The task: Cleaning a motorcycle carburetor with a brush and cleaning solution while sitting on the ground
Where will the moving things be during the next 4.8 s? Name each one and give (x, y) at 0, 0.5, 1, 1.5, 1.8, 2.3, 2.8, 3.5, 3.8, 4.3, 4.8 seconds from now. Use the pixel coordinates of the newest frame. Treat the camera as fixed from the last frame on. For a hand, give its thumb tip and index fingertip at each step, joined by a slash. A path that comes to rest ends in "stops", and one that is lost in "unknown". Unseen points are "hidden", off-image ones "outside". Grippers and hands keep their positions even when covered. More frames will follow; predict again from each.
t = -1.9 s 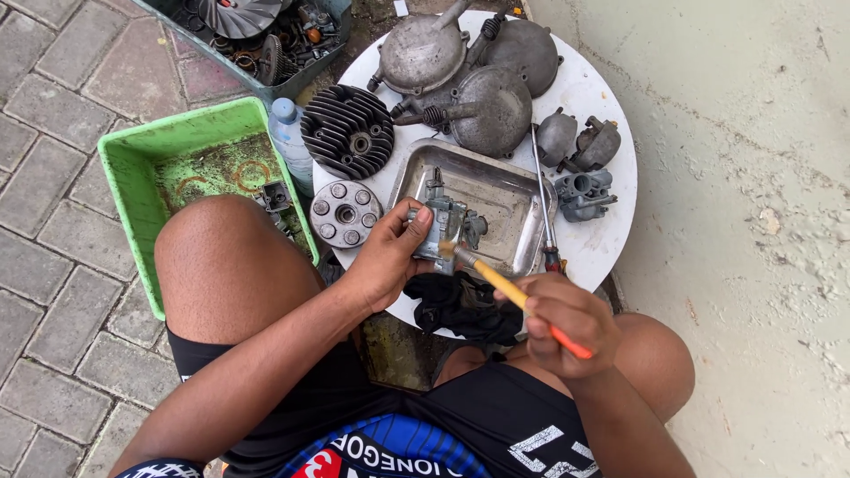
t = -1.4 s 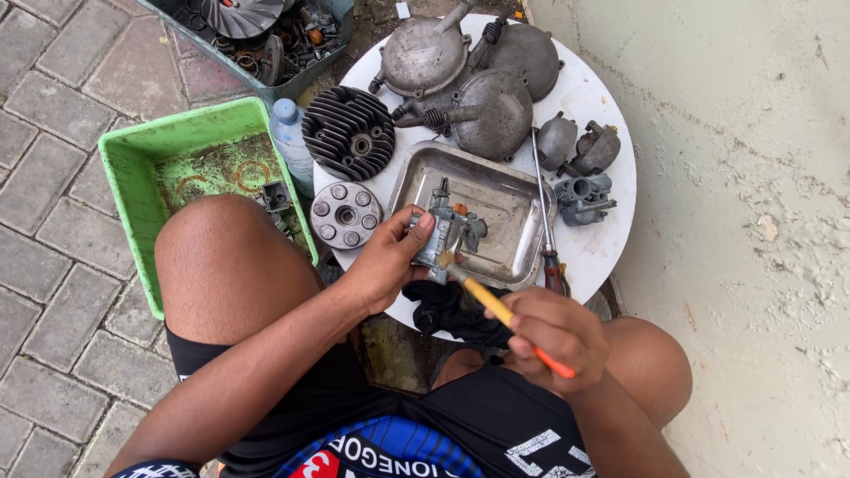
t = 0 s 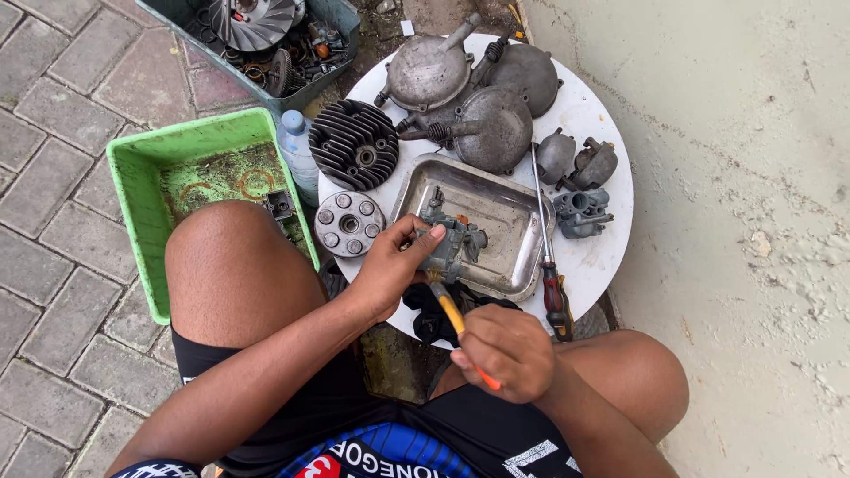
grey metal carburetor body: (436, 243) (434, 245) (432, 248) (437, 244) (434, 243) (426, 226) (424, 226) (430, 235) (429, 241) (437, 254) (432, 251)
paintbrush with yellow and orange handle: (460, 325) (474, 303) (472, 302) (463, 310) (478, 292) (463, 308) (441, 323) (528, 303) (536, 307) (554, 317) (557, 301)
left hand: (440, 226)/(432, 244) (437, 227)/(427, 246) (435, 227)/(429, 246) (431, 225)/(423, 242) (426, 219)/(420, 236) (403, 214)/(418, 223) (400, 215)/(435, 225) (405, 206)/(444, 214) (408, 206)/(453, 218) (421, 216)/(467, 227) (413, 201)/(450, 238)
right hand: (453, 350)/(467, 351) (463, 336)/(474, 330) (466, 335)/(472, 322) (468, 334)/(469, 316) (480, 322)/(482, 305) (459, 342)/(463, 327) (433, 356)/(446, 349) (550, 343)/(544, 326) (557, 346)/(556, 330) (590, 331)/(579, 325) (610, 302)/(592, 303)

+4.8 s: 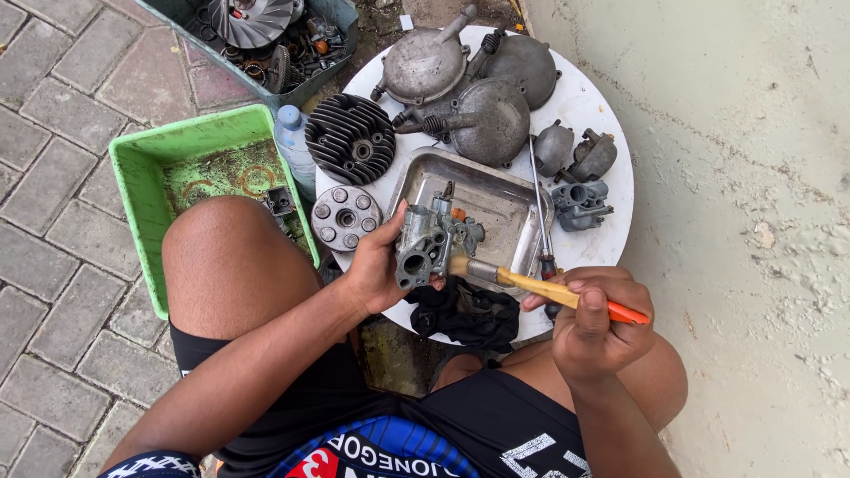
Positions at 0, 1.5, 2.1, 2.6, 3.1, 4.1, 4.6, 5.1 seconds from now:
grey metal carburetor body: (425, 243) (438, 241) (440, 241) (430, 239) (428, 244) (445, 246) (440, 245) (444, 256)
paintbrush with yellow and orange handle: (549, 291) (463, 303) (519, 306) (495, 302) (510, 298) (559, 275) (549, 256) (550, 257)
left hand: (405, 193)/(442, 229) (414, 207)/(436, 217) (416, 210)/(443, 214) (414, 209)/(433, 219) (415, 213)/(438, 223) (463, 279)/(439, 243) (460, 274)/(446, 234) (443, 280)/(445, 200)
right hand: (601, 292)/(584, 293) (467, 330)/(466, 316) (549, 320)/(538, 313) (505, 338)/(503, 326) (531, 325)/(526, 313) (615, 274)/(595, 280) (613, 245)/(582, 250) (624, 247)/(594, 253)

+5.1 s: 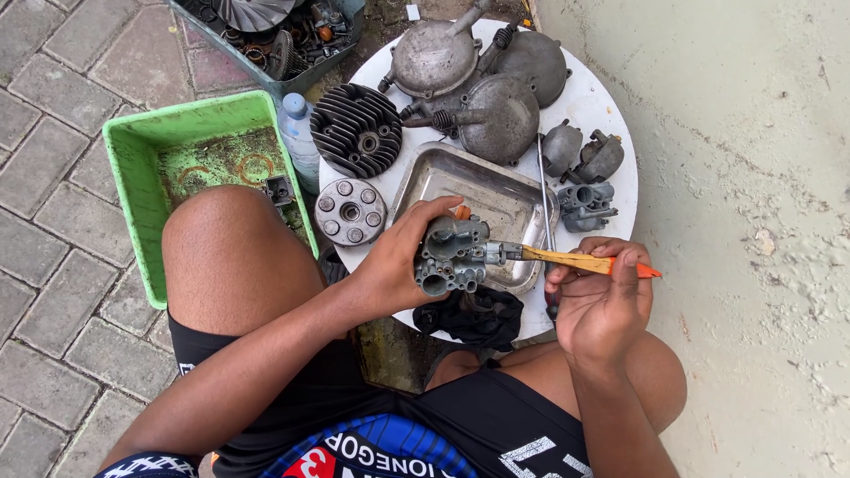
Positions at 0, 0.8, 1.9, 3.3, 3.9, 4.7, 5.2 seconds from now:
grey metal carburetor body: (453, 255) (460, 260) (461, 277) (459, 239) (458, 244) (456, 251) (456, 256)
paintbrush with yellow and orange handle: (560, 259) (490, 310) (512, 294) (487, 277) (502, 276) (492, 285) (500, 286)
left hand: (451, 279)/(457, 198) (464, 286)/(471, 229) (465, 300)/(477, 243) (463, 258)/(468, 196) (468, 260)/(465, 210) (456, 270)/(464, 213) (462, 279)/(465, 219)
right hand: (637, 252)/(605, 257) (482, 347)/(487, 324) (505, 313)/(504, 299) (487, 287)/(482, 279) (504, 288)/(495, 278) (489, 303)/(483, 290) (499, 293)/(497, 288)

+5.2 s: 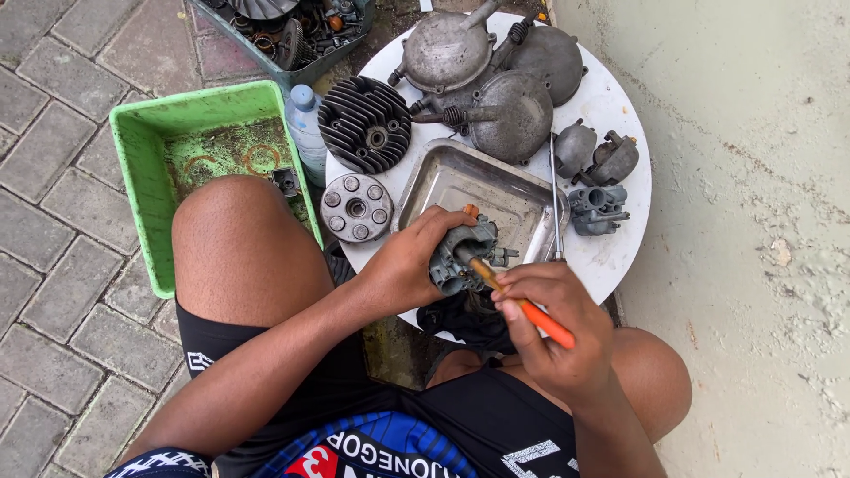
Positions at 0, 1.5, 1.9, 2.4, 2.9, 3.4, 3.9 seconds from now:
grey metal carburetor body: (464, 258) (458, 255) (458, 255) (456, 256) (458, 258) (458, 259) (457, 280)
paintbrush with yellow and orange handle: (509, 292) (519, 320) (514, 322) (508, 311) (508, 300) (556, 328) (560, 309)
left hand: (468, 281)/(473, 220) (430, 279)/(460, 221) (429, 275)/(459, 221) (448, 277)/(455, 213) (440, 283)/(459, 219) (460, 267)/(459, 223) (458, 278)/(464, 244)
right hand: (507, 300)/(505, 294) (532, 331)/(529, 320) (537, 331)/(524, 321) (515, 336)/(510, 320) (502, 314)/(500, 302) (577, 347)/(564, 330) (585, 323)/(569, 310)

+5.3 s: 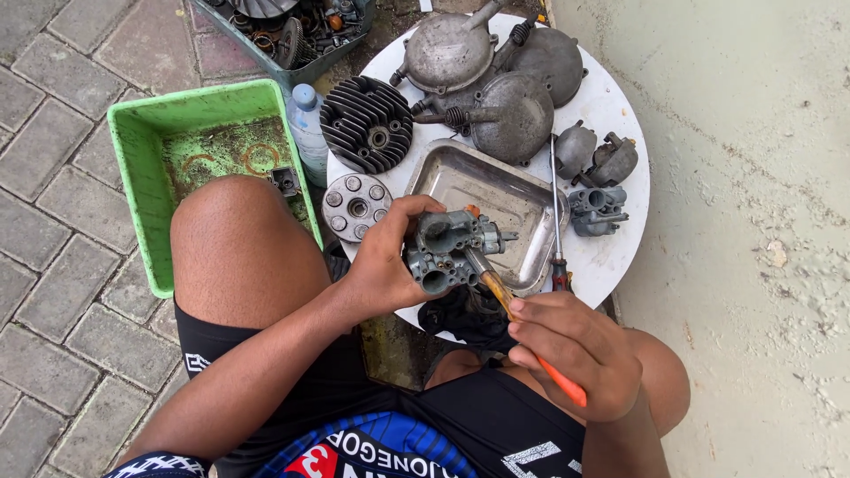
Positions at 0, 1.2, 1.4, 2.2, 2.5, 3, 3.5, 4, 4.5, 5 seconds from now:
paintbrush with yellow and orange handle: (519, 319) (527, 318) (537, 307) (523, 318) (592, 337) (523, 336) (533, 345) (503, 343) (507, 352) (484, 343)
left hand: (460, 276)/(437, 210) (466, 279)/(452, 216) (459, 271)/(444, 207) (461, 271)/(447, 208) (460, 276)/(444, 208) (463, 264)/(446, 206) (461, 262)/(441, 200) (457, 267)/(456, 218) (448, 265)/(455, 218) (442, 269)/(455, 221)
right hand: (514, 344)/(513, 327) (522, 352)/(523, 331) (521, 367)/(534, 325) (523, 339)/(518, 326) (611, 356)/(606, 337) (533, 361)/(530, 345) (554, 374)/(550, 355) (507, 362)/(505, 346) (519, 367)/(514, 352) (484, 358)/(480, 347)

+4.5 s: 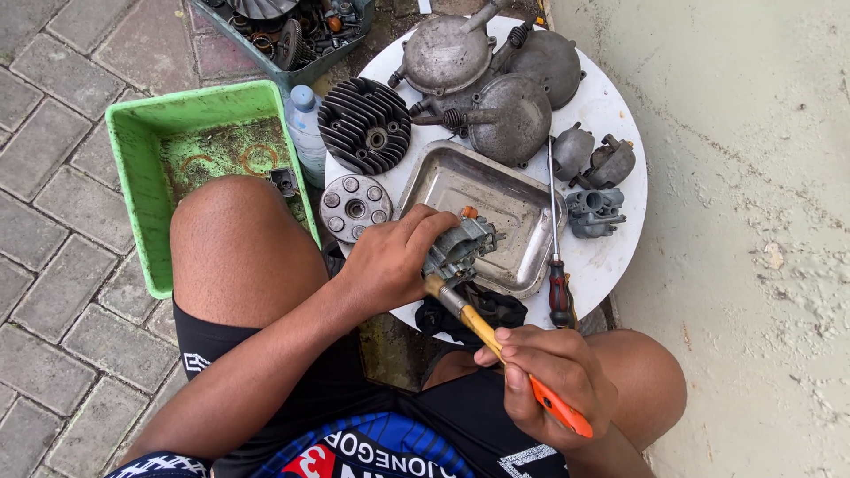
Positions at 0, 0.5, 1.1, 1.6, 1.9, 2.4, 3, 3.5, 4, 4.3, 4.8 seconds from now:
grey metal carburetor body: (457, 250) (457, 252) (450, 240) (452, 240) (453, 242) (452, 247) (453, 250) (445, 241) (433, 220) (438, 222) (439, 228)
paintbrush with yellow and orange handle: (505, 353) (482, 344) (492, 339) (504, 346) (470, 328) (488, 332) (523, 325) (559, 340) (513, 334) (456, 343) (503, 297)
left hand: (446, 266)/(453, 219) (440, 270)/(453, 222) (450, 269)/(437, 202) (452, 269)/(441, 204) (453, 262)/(444, 208) (457, 268)/(446, 212) (458, 269)/(442, 215) (464, 275)/(430, 202) (442, 242)/(433, 201) (415, 207)/(432, 195) (421, 203)/(426, 207)
right hand: (517, 367)/(512, 353) (482, 359)/(478, 348) (496, 361)/(492, 347) (516, 367)/(511, 353) (470, 353)/(462, 337) (486, 347)/(481, 337) (522, 341)/(522, 328) (575, 354)/(573, 341) (526, 362)/(519, 345) (455, 375)/(454, 362) (507, 325)/(508, 311)

